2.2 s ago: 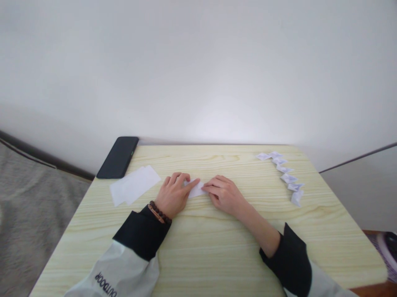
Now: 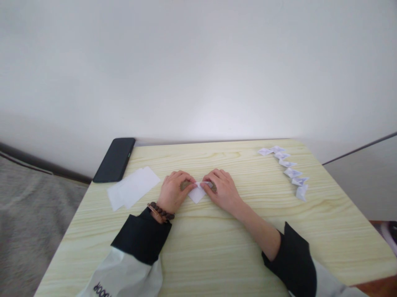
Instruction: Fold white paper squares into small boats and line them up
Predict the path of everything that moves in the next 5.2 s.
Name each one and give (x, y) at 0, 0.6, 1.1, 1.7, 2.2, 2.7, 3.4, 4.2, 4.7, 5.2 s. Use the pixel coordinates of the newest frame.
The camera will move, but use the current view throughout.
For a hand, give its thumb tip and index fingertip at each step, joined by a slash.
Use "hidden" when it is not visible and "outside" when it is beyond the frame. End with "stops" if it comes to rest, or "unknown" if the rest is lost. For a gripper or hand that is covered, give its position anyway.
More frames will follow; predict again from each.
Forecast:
white paper being folded into a boat: (197, 193) (197, 190) (197, 191) (197, 193) (197, 191) (196, 191) (204, 192) (199, 176) stops
left hand: (195, 184)/(194, 184) (195, 179)/(195, 183) (195, 180)/(194, 184) (197, 182)/(197, 186) (196, 180)/(195, 185) (196, 179)/(194, 185) (198, 185)/(199, 188) (194, 179)/(194, 173) (195, 181)/(193, 180) (196, 184)/(194, 174)

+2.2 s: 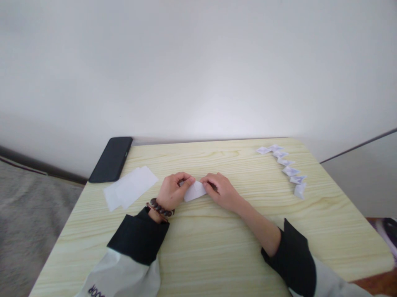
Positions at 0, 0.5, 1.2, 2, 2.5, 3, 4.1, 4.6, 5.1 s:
white paper being folded into a boat: (195, 191) (195, 190) (202, 191) (198, 176) (198, 176) (196, 175) (196, 180) stops
left hand: (195, 179)/(194, 184) (195, 178)/(193, 184) (197, 185)/(197, 187) (192, 178)/(192, 172) (193, 180)/(192, 179) (195, 183)/(193, 173) (200, 192)/(201, 184) (201, 190)/(201, 183) (202, 189)/(201, 182)
right hand: (204, 184)/(200, 187) (207, 185)/(197, 184) (204, 181)/(203, 180) (206, 189)/(197, 183) (205, 182)/(200, 181) (206, 183)/(199, 186) (202, 186)/(206, 185) (201, 185)/(206, 183) (201, 185)/(206, 181)

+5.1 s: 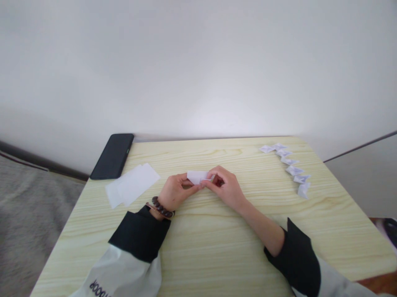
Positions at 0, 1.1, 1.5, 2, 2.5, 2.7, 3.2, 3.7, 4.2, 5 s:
left hand: (204, 187)/(203, 180) (203, 190)/(205, 183) (204, 189)/(202, 197) (199, 184)/(191, 200) (202, 185)/(192, 206) (201, 185)/(191, 206) (197, 180)/(191, 199) (201, 190)/(193, 203) (201, 189)/(196, 201) (198, 179)/(196, 166)
right hand: (203, 183)/(209, 179) (209, 180)/(209, 193) (205, 184)/(207, 193) (210, 177)/(207, 189) (205, 184)/(212, 192) (206, 184)/(208, 194) (207, 181)/(208, 193) (205, 186)/(209, 195) (205, 189)/(210, 194) (209, 182)/(210, 193)

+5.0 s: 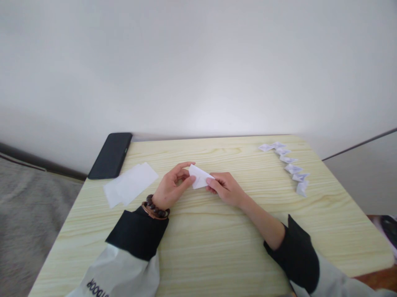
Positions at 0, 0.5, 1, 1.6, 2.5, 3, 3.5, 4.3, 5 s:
left hand: (196, 178)/(194, 165) (199, 184)/(193, 178) (200, 184)/(196, 180) (194, 179)/(194, 166) (193, 180)/(196, 174) (194, 181)/(197, 180) (195, 182)/(197, 181) (193, 180)/(192, 175) (198, 185)/(198, 184)
right hand: (207, 180)/(209, 192) (203, 187)/(209, 192) (203, 182)/(212, 191) (204, 182)/(210, 190) (205, 179)/(199, 178) (207, 183)/(201, 182) (207, 180)/(205, 182) (205, 180)/(204, 172) (204, 185)/(202, 185)

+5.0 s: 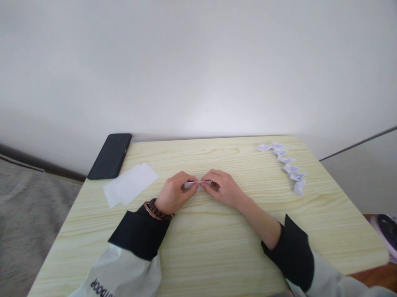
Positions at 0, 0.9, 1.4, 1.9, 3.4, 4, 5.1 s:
right hand: (204, 185)/(201, 185) (204, 184)/(203, 186) (206, 184)/(202, 186) (209, 186)/(201, 182) (203, 184)/(203, 185) (207, 176)/(204, 181) (209, 180)/(205, 180)

